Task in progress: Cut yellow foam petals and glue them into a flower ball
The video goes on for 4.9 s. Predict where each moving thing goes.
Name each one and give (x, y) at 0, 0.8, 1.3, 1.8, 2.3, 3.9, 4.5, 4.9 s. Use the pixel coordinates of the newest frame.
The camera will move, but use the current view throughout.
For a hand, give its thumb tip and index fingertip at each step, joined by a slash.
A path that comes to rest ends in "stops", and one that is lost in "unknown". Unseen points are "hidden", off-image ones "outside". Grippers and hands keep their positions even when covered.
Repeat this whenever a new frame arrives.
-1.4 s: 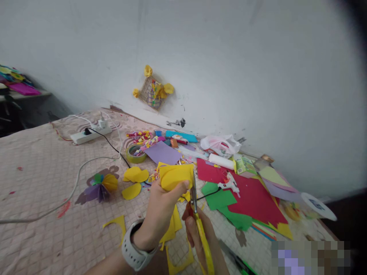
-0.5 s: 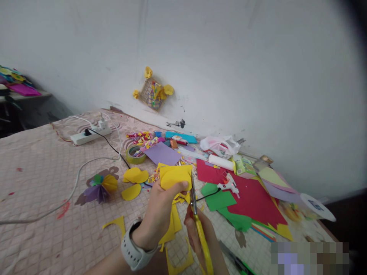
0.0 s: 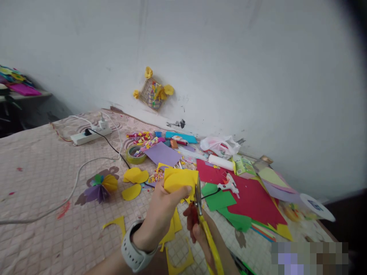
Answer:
scissors with yellow and red handles: (200, 214) (200, 214) (201, 214) (205, 215) (206, 215) (207, 216) (220, 224) (230, 192)
yellow foam piece with petal template: (181, 181) (184, 183) (185, 184) (183, 183) (183, 183) (183, 183) (182, 181) (198, 198)
left hand: (191, 188)/(188, 186) (194, 189)/(190, 190) (196, 191)/(191, 196) (195, 191)/(191, 190) (194, 191)/(191, 190) (194, 191)/(193, 189) (193, 188)/(190, 187) (209, 212)/(211, 209)
right hand: (193, 225)/(184, 218) (193, 221)/(185, 216) (194, 221)/(186, 214) (197, 222)/(193, 220) (197, 221)/(194, 222) (199, 220)/(196, 226) (213, 236)/(209, 231) (209, 198)/(212, 192)

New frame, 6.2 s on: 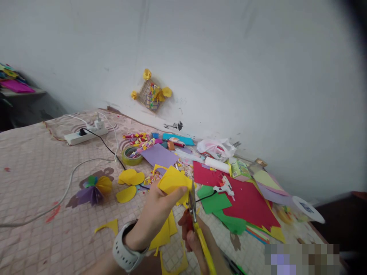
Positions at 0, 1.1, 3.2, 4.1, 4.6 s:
scissors with yellow and red handles: (194, 222) (200, 221) hidden (203, 224) (204, 225)
left hand: (188, 187)/(186, 188) (191, 191)/(190, 190) (192, 193)/(191, 193) (192, 194)/(191, 195) (193, 196)/(191, 197)

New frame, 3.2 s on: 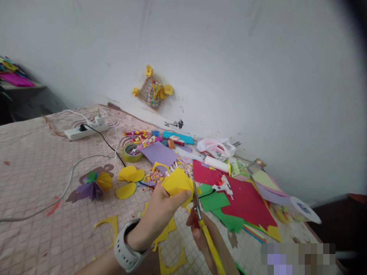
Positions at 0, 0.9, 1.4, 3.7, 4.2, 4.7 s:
scissors with yellow and red handles: hidden (202, 221) (203, 222) hidden (210, 233) hidden
yellow foam piece with petal template: (178, 185) (179, 185) (179, 186) (180, 192) stops
left hand: (192, 190)/(191, 191) (192, 191)/(191, 192) (193, 193)/(191, 194) (191, 204)/(190, 205) (191, 205)/(189, 206) (191, 202)/(192, 201)

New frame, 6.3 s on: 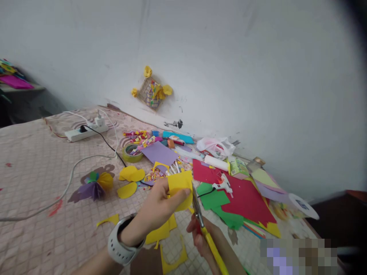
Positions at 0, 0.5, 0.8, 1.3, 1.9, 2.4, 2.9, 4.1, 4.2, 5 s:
scissors with yellow and red handles: (202, 227) (203, 227) (203, 227) (203, 226) (204, 227) (205, 228) (206, 229) (210, 230) (210, 230) (239, 207)
yellow foam piece with petal template: (181, 188) (182, 191) (182, 191) (182, 191) (182, 192) (182, 192) (182, 193) (183, 195) (183, 195) (187, 200)
left hand: (193, 190)/(188, 200) (195, 194)/(189, 204) (194, 193)/(189, 203) (193, 193)/(186, 204) (194, 193)/(188, 204) (194, 194)/(187, 205) (195, 194)/(187, 204) (196, 198)/(188, 208) (196, 198)/(188, 208) (198, 207)/(193, 217)
right hand: (198, 233)/(190, 235) (198, 236)/(188, 237) (197, 239)/(189, 236) (198, 232)/(191, 237) (197, 233)/(193, 240) (197, 232)/(197, 242) (197, 233)/(199, 243) (199, 235)/(202, 244) (200, 235)/(203, 244) (218, 218)/(216, 209)

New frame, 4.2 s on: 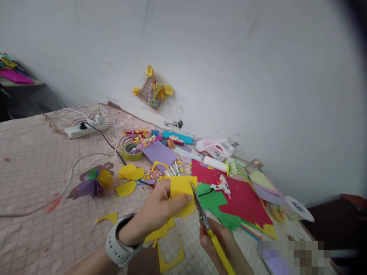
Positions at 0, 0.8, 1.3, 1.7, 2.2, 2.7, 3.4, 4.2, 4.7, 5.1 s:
scissors with yellow and red handles: (209, 229) (238, 207) (225, 197) (226, 197) (191, 226) (192, 222) (194, 218) stops
yellow foam piece with petal template: (183, 193) (187, 199) (191, 207) (191, 199) (170, 175) (176, 182) (178, 187) stops
left hand: (196, 197)/(188, 207) (197, 206)/(192, 216) (195, 220)/(188, 226) (198, 204)/(189, 214) (177, 173)/(173, 180) (181, 179)/(175, 189) (185, 183)/(177, 197) stops
right hand: (199, 233)/(201, 243) (217, 217)/(215, 209) (198, 204)/(202, 200) (199, 197)/(205, 198) (182, 232)/(176, 224) (186, 231)/(177, 228) (187, 225)/(181, 225) (187, 227)/(178, 225) (188, 223)/(182, 225) (188, 222)/(184, 226)

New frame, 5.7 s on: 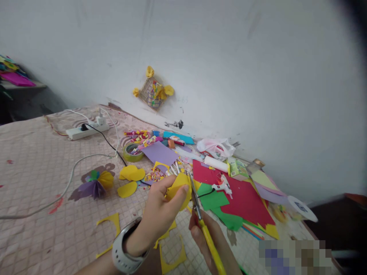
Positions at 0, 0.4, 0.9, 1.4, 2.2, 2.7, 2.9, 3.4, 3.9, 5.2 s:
scissors with yellow and red handles: (200, 219) (201, 220) (202, 220) (203, 220) (207, 222) (208, 223) (208, 223) (209, 223) (210, 224) (216, 229)
yellow foam piece with petal template: (180, 190) (180, 190) (180, 190) (180, 191) (181, 193) (182, 196) (183, 197) (183, 198) (183, 199) (183, 203)
left hand: (187, 185)/(181, 199) (187, 184)/(181, 199) (188, 185)/(183, 198) (190, 186)/(186, 198) (193, 187)/(186, 198) (194, 193)/(186, 204) (193, 193)/(188, 204) (193, 194)/(186, 204) (194, 195)/(187, 205) (194, 202)/(185, 209)
right hand: (192, 226)/(191, 231) (193, 226)/(191, 231) (193, 225)/(189, 228) (190, 223)/(194, 233) (196, 227)/(197, 234) (202, 230)/(200, 236) (203, 231)/(199, 236) (201, 232)/(201, 237) (202, 232)/(204, 239) (208, 242)/(210, 247)

